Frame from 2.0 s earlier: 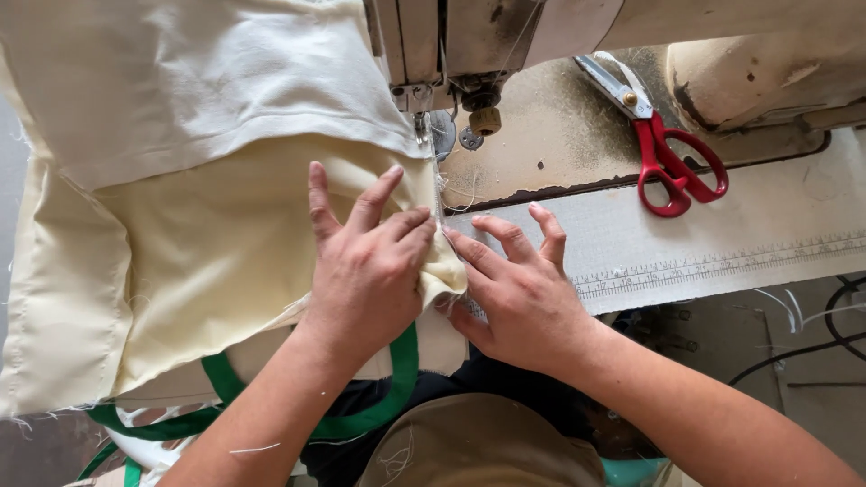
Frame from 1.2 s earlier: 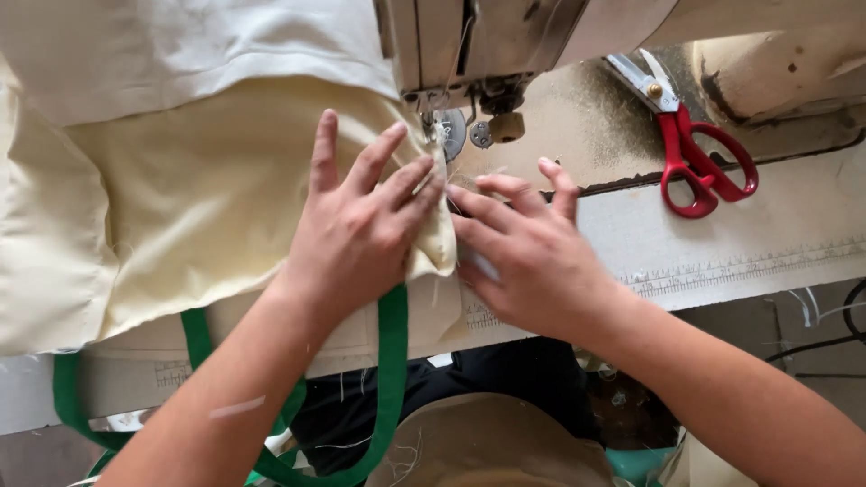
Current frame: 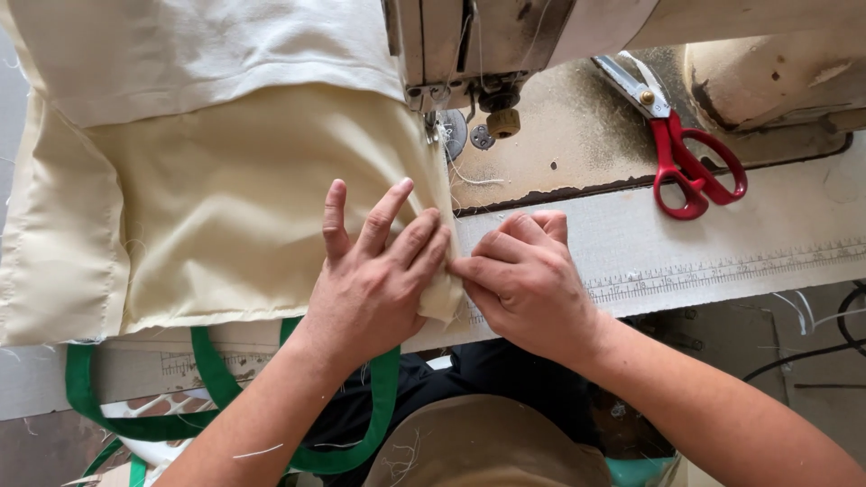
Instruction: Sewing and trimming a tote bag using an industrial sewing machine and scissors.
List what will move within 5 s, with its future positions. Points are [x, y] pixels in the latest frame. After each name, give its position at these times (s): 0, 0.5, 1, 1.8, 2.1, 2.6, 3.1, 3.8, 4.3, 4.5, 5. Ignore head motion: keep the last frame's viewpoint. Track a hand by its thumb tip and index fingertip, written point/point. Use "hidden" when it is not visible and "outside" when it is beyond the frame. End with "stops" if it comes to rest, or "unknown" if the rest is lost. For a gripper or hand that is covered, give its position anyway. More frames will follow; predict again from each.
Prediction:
cream tote bag with green handles: [230, 160] [225, 113] [226, 118] [231, 125] [227, 128] [231, 123] [234, 118] [226, 120] [229, 125] [233, 120] [226, 70]
left hand: [422, 273]/[446, 230] [409, 233]/[445, 183] [437, 242]/[443, 230] [431, 249]/[427, 245] [440, 261]/[424, 245] [429, 236]/[415, 237] [444, 252]/[442, 247] [441, 250]/[446, 233] [446, 216]/[444, 188] [444, 214]/[444, 184] [424, 215]/[431, 194]
right hand: [455, 264]/[449, 270] [448, 206]/[450, 213] [458, 254]/[463, 252] [465, 291]/[460, 278] [465, 290]/[461, 281] [485, 277]/[462, 263] [489, 271]/[458, 271] [500, 270]/[463, 279] [489, 274]/[460, 278] [485, 270]/[459, 270] [473, 247]/[445, 239]

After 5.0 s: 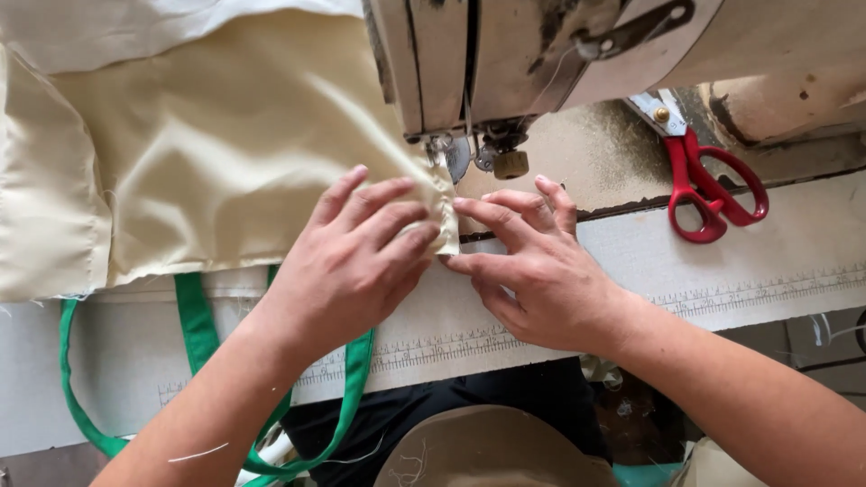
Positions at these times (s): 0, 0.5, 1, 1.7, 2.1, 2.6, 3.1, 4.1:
cream tote bag with green handles: [216, 106] [216, 110] [210, 110] [211, 110] [213, 94] [205, 94] [202, 88] [202, 53]
left hand: [428, 249]/[435, 226] [413, 251]/[425, 245] [420, 238]/[423, 250] [427, 247]/[439, 241] [428, 220]/[430, 217] [430, 217]/[432, 227] [429, 215]/[429, 207] [418, 188]/[428, 184]
right hand: [480, 277]/[450, 270] [473, 285]/[448, 266] [477, 282]/[446, 264] [477, 275]/[447, 265] [468, 253]/[444, 235] [467, 232]/[468, 221] [458, 210]/[454, 214] [459, 199]/[441, 178]

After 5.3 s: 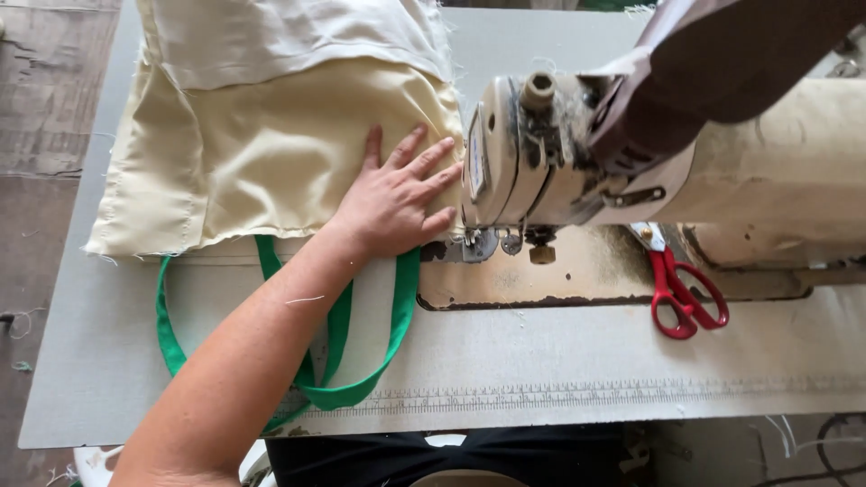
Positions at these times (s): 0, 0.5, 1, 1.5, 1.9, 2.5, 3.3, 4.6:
cream tote bag with green handles: [284, 115] [254, 114] [153, 295] [138, 344] [121, 375] [148, 341] [153, 338] [152, 319]
red-handled scissors: [667, 273] [667, 273] [665, 278] [556, 422] [580, 367] [650, 285] stops
left hand: [452, 214]/[465, 168] [443, 204]/[449, 154] [383, 291]/[360, 233] [380, 332]/[344, 277] [361, 400]/[323, 329] outside/[222, 376] [243, 211]/[218, 209] [411, 353]/[404, 253]

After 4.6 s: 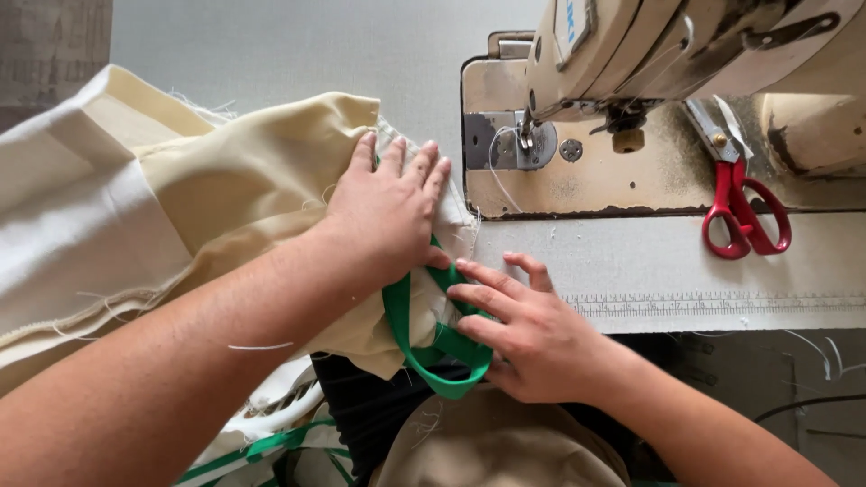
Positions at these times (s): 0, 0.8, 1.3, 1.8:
cream tote bag with green handles: [203, 216] [139, 286] outside outside
left hand: [458, 262]/[450, 159] [359, 328]/[278, 280] outside unknown
right hand: [493, 353]/[467, 328] [411, 254]/[423, 230] outside outside

